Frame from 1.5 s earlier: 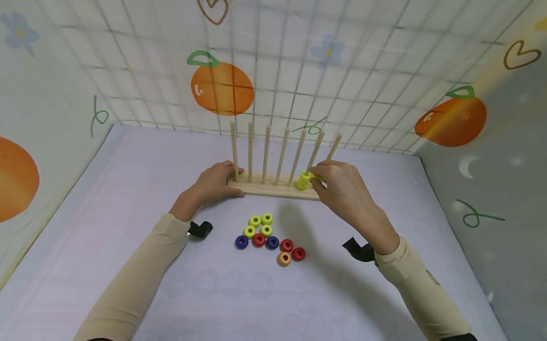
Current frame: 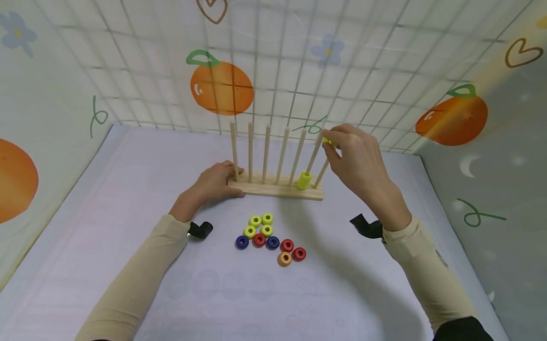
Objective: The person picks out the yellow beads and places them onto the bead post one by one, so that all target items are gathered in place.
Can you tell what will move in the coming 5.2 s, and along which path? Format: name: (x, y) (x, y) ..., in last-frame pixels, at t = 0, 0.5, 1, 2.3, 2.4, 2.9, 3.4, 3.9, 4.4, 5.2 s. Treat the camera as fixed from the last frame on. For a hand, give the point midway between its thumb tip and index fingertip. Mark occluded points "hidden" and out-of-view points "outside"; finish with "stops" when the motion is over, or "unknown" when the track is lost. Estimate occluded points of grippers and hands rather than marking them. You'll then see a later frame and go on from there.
yellow ring bead: (327, 140) (325, 134) (322, 132) (308, 171) stops
right hand: (322, 141) (320, 133) (316, 130) (298, 170) (290, 180) (270, 205) (263, 217) (264, 220) (262, 221) (268, 216)

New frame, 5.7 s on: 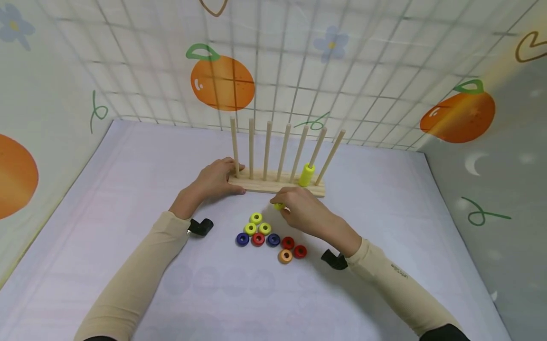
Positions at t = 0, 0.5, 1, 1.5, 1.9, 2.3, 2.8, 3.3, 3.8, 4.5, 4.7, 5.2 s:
yellow ring bead: (279, 206) (287, 197) (292, 192) (299, 187) (301, 182) (306, 176) (313, 167) (323, 148) (328, 136) (326, 129) (325, 129) (311, 163)
right hand: (274, 207) (282, 199) (288, 193) (295, 188) (300, 183) (303, 177) (308, 168) (317, 151) (323, 138) (321, 130) (320, 130) (319, 134)

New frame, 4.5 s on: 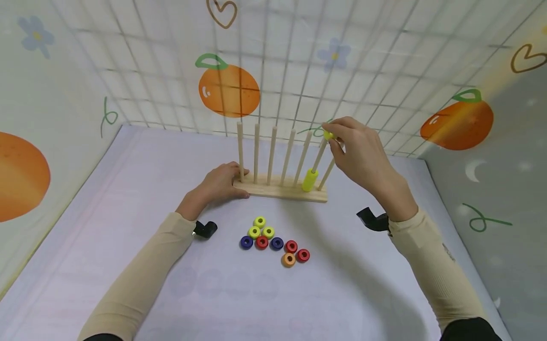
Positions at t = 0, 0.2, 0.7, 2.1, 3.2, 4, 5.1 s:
yellow ring bead: (329, 134) (328, 135) (314, 168) stops
yellow ring bead: (268, 232) (268, 232) (268, 232) (268, 232) (266, 233) (270, 232) (287, 211)
right hand: (325, 135) (323, 135) (322, 139) (259, 229) (262, 237) (263, 234) (281, 213)

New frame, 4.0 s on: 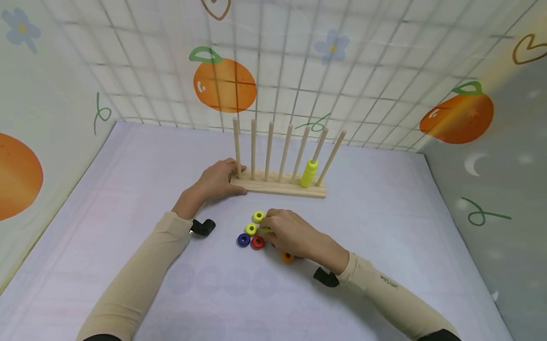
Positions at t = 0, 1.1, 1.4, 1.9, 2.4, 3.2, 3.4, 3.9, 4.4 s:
yellow ring bead: (268, 229) (285, 208) (289, 204) (294, 195) (298, 189) (307, 174) (310, 170) (316, 159) (323, 146)
right hand: (261, 231) (279, 210) (282, 206) (288, 197) (291, 190) (302, 175) (306, 170) (312, 159) (318, 145)

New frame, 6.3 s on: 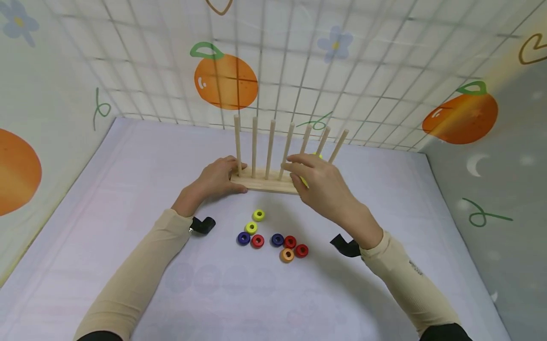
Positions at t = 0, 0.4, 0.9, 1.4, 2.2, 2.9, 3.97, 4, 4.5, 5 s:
yellow ring bead: (258, 215) (258, 215) (258, 215) (258, 217) (267, 214) (273, 204) (296, 181) (296, 180) (302, 171) (309, 159)
right hand: (286, 171) (264, 199) (253, 217) (253, 222) (264, 213) (269, 204) (289, 180) (290, 179) (298, 169) (303, 162)

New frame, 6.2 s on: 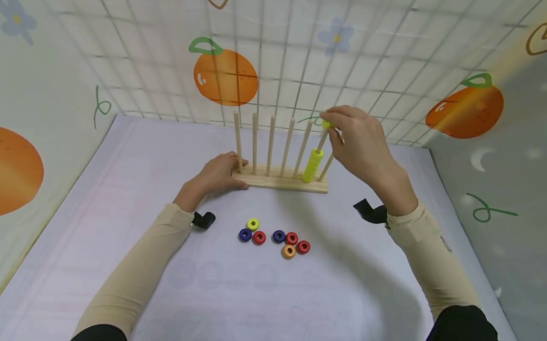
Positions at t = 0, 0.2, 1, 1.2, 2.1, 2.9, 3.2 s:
yellow ring bead: (327, 124) (328, 122) (319, 148) stops
right hand: (324, 123) (324, 122) (324, 130) (317, 141) (276, 185) (252, 215) (250, 223)

